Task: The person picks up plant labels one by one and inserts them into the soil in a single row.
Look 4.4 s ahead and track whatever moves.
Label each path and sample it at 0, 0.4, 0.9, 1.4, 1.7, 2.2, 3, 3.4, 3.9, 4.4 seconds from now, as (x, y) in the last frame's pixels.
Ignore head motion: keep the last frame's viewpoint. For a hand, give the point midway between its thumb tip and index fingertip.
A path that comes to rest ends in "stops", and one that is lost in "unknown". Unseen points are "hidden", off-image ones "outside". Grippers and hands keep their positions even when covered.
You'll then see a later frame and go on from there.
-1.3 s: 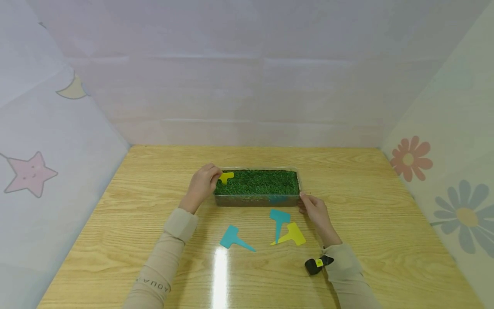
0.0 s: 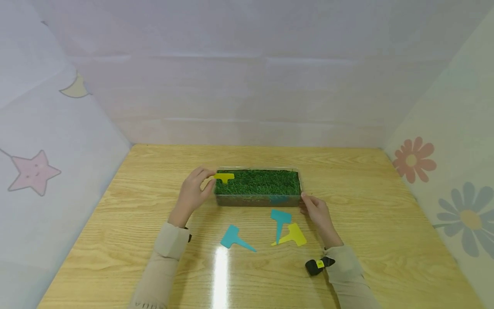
left hand: (220, 178) (214, 186) (213, 189) (211, 192) (211, 195) (213, 197) stops
right hand: (307, 195) (307, 195) (306, 201) (299, 212) (288, 218) (273, 226) (264, 239) (261, 244) (262, 243) (262, 239)

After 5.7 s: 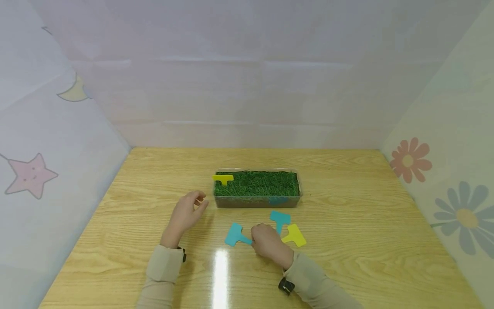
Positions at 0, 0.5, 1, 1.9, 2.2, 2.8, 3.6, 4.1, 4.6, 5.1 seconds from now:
blue T-shaped plant label: (236, 235) (237, 235) (238, 228) (242, 209) (243, 209) (243, 208) (240, 207) stops
left hand: (211, 200) (214, 201) (222, 206) (240, 204) (242, 203) (245, 205) (242, 203) stops
right hand: (259, 247) (260, 245) (257, 240) (256, 227) (256, 226) (256, 226) (264, 221) (284, 214) (301, 206) (306, 197)

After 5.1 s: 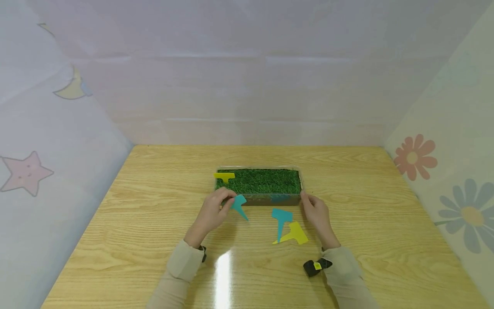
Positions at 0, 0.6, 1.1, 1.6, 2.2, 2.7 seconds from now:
blue T-shaped plant label: (239, 203) (239, 198) (241, 188) (245, 177) (248, 173) (248, 173)
left hand: (241, 200) (242, 194) (244, 184) (249, 173) (253, 168) (254, 168)

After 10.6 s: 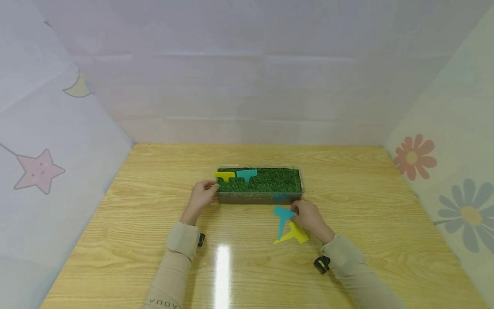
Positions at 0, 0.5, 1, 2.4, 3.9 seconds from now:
yellow T-shaped plant label: (296, 233) (296, 234) (296, 235) (286, 239) (286, 239)

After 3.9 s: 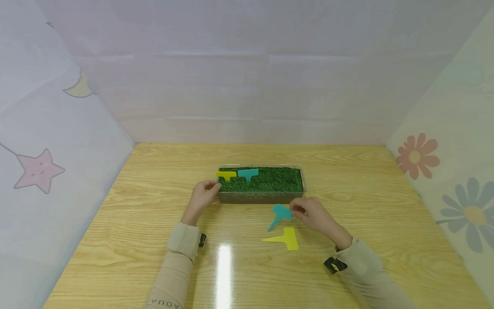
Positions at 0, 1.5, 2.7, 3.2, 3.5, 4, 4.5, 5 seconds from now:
blue T-shaped plant label: (281, 215) (279, 207) (278, 194) (277, 186) (276, 181) (275, 175) stops
right hand: (295, 214) (293, 206) (291, 191) (291, 183) (290, 178) (288, 172) (284, 169) (284, 169)

